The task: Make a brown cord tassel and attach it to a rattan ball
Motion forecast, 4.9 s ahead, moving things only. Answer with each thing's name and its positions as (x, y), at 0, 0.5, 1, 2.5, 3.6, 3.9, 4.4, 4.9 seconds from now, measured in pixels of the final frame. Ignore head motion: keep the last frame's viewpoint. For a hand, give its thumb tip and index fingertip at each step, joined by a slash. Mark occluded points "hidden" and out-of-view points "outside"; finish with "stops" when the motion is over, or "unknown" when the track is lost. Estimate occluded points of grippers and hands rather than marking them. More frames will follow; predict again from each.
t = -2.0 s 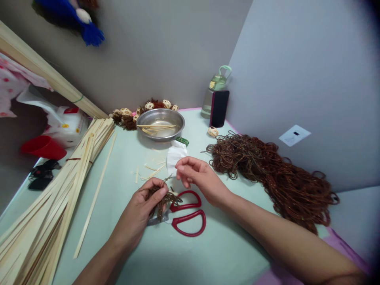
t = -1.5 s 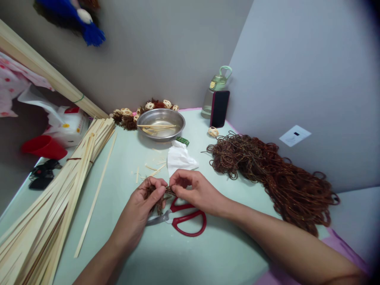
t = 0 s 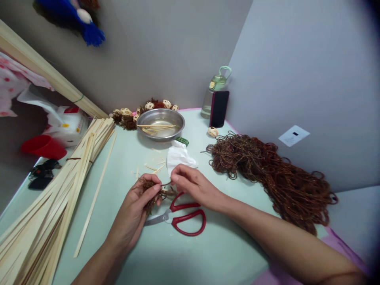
brown cord tassel: (157, 195) (159, 203) (160, 202) (159, 202) (161, 202) (161, 203) (161, 202) (159, 198)
left hand: (161, 182)/(159, 182) (167, 188)/(165, 190) (167, 187)/(165, 190) (168, 187)/(165, 190) (168, 185)/(166, 188) (169, 187)/(166, 190) (168, 186)/(166, 189) (163, 184)/(162, 186)
right hand: (172, 176)/(174, 186) (167, 184)/(173, 193) (167, 188)/(167, 189) (166, 191)/(168, 191) (167, 182)/(171, 188) (167, 189)/(170, 191) (172, 195)/(172, 192) (169, 184)/(173, 188)

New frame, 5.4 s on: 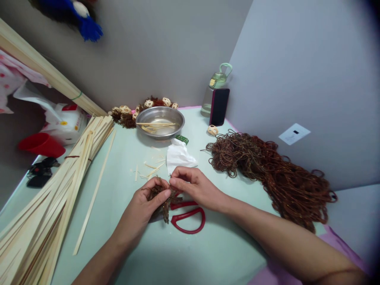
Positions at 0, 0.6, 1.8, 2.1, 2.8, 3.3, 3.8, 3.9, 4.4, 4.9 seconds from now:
left hand: (170, 188)/(168, 191) (168, 185)/(165, 190) (167, 184)/(164, 190) (166, 183)/(165, 187) (165, 181)/(163, 184) (166, 183)/(165, 185) (167, 184)/(167, 189) (170, 188)/(168, 190) (168, 187)/(168, 189) (174, 191)/(169, 195)
right hand: (167, 181)/(174, 189) (166, 187)/(169, 188) (171, 189)/(170, 187) (175, 187)/(164, 187) (184, 173)/(182, 176) (166, 192)/(168, 192) (170, 189)/(172, 192) (171, 189)/(173, 192) (167, 182)/(171, 186) (170, 179)/(172, 182)

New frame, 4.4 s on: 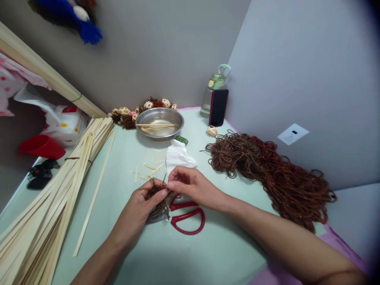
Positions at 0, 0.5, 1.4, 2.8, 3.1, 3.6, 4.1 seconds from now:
brown cord tassel: (159, 202) (164, 202) (156, 194) (159, 197) (160, 199) stops
left hand: (167, 188)/(167, 190) (173, 192)/(169, 196) (159, 184)/(158, 182) (165, 186)/(162, 186) (170, 192)/(166, 189) (167, 187)/(166, 187) (167, 189)/(165, 192)
right hand: (166, 183)/(170, 187) (169, 180)/(171, 183) (163, 196)/(167, 198) (165, 188)/(173, 192) (168, 180)/(176, 190) (167, 185)/(172, 191) (171, 196)/(170, 193)

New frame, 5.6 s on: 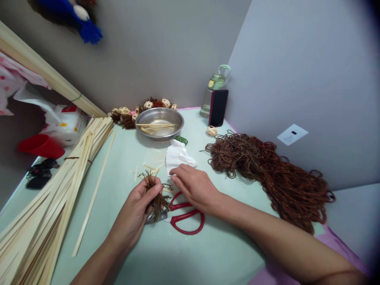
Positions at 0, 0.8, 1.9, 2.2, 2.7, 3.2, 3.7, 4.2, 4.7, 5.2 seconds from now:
left hand: (163, 182)/(160, 183) (167, 185)/(164, 188) (161, 182)/(160, 185) (161, 181)/(159, 184) (166, 187)/(165, 189) (166, 186)/(165, 188) (167, 188)/(166, 191) (167, 188)/(166, 189) (160, 181)/(158, 185) (166, 187)/(163, 181)
right hand: (173, 178)/(172, 182) (166, 189)/(167, 188) (168, 194)/(170, 187) (166, 188)/(173, 181) (168, 194)/(170, 182) (168, 193)/(170, 181) (169, 193)/(169, 183) (169, 194)/(171, 183) (169, 195)/(171, 183) (170, 175)/(173, 175)

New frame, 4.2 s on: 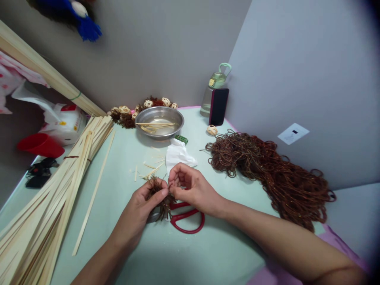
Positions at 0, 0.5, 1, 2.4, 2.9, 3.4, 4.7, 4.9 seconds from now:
left hand: (168, 187)/(167, 188) (161, 180)/(158, 184) (166, 186)/(164, 180) (166, 184)/(165, 185) (165, 183)/(162, 188) (162, 180)/(159, 185) (166, 183)/(165, 188) (170, 186)/(167, 188)
right hand: (170, 193)/(171, 182) (169, 194)/(172, 183) (171, 174)/(174, 174) (165, 185)/(168, 186) (168, 190)/(166, 184) (167, 190)/(168, 183) stops

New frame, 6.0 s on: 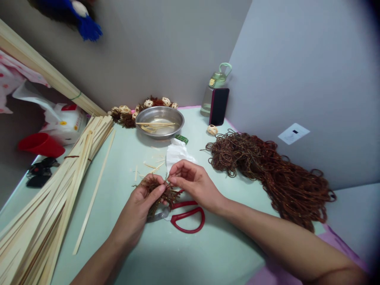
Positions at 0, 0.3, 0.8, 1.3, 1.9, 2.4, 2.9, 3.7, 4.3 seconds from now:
right hand: (168, 179)/(171, 175) (168, 178)/(172, 183) (167, 183)/(170, 184) (171, 191)/(168, 184) (171, 193)/(169, 184) (171, 193)/(170, 183) (169, 189)/(172, 179) (169, 176)/(175, 185) (166, 184)/(168, 185)

